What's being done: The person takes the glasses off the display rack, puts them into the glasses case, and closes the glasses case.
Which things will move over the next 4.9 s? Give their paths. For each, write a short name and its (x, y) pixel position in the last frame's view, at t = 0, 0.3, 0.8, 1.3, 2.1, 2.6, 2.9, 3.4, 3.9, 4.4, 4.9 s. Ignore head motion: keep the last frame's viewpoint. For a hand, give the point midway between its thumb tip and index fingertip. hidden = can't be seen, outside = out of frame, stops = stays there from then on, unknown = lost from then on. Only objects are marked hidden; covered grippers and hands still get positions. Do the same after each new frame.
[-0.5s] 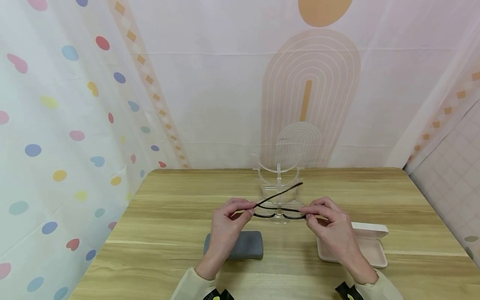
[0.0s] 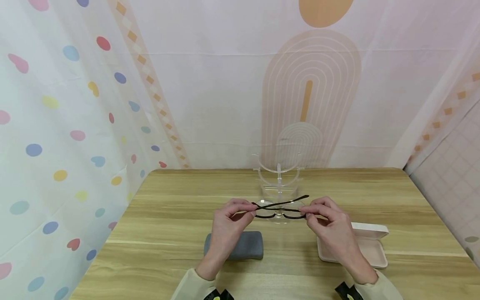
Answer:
black-framed glasses: (280, 212) (281, 212) (281, 212) (282, 211) (293, 212) (306, 215) (313, 218) (325, 222) (336, 227) (342, 232) (346, 238)
left hand: (245, 209) (246, 210) (246, 212) (247, 213) (256, 212) (268, 215) (275, 215) (286, 218) (296, 221) (302, 226) (306, 230)
right hand: (291, 211) (292, 211) (293, 211) (293, 210) (306, 211) (321, 214) (329, 217) (341, 219) (352, 224) (358, 229) (359, 233)

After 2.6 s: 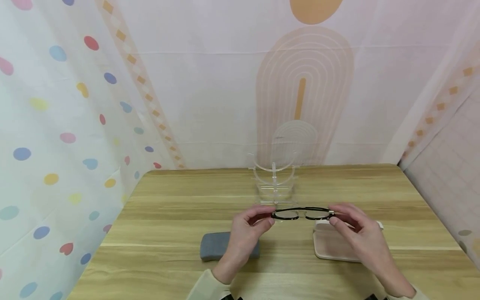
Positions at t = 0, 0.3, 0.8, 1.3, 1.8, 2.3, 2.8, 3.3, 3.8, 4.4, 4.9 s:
black-framed glasses: (301, 213) (309, 216) (321, 220) (332, 224) (338, 230) (341, 236) (343, 239) (344, 242) (344, 244) stops
left hand: (264, 215) (270, 215) (282, 217) (291, 220) (298, 224) (302, 228) (304, 231) (304, 234) (305, 235) (305, 236) (298, 231)
right hand: (316, 212) (325, 215) (337, 217) (347, 222) (354, 226) (355, 230) (356, 234) (357, 237) (359, 239) (359, 240) (372, 235)

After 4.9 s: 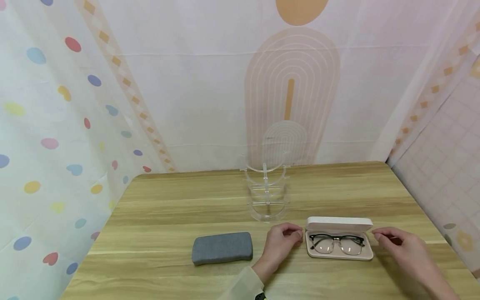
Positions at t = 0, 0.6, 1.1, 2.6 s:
left hand: (291, 231) (293, 221) (299, 219) (303, 231)
right hand: (362, 232) (358, 219) (351, 219) (350, 233)

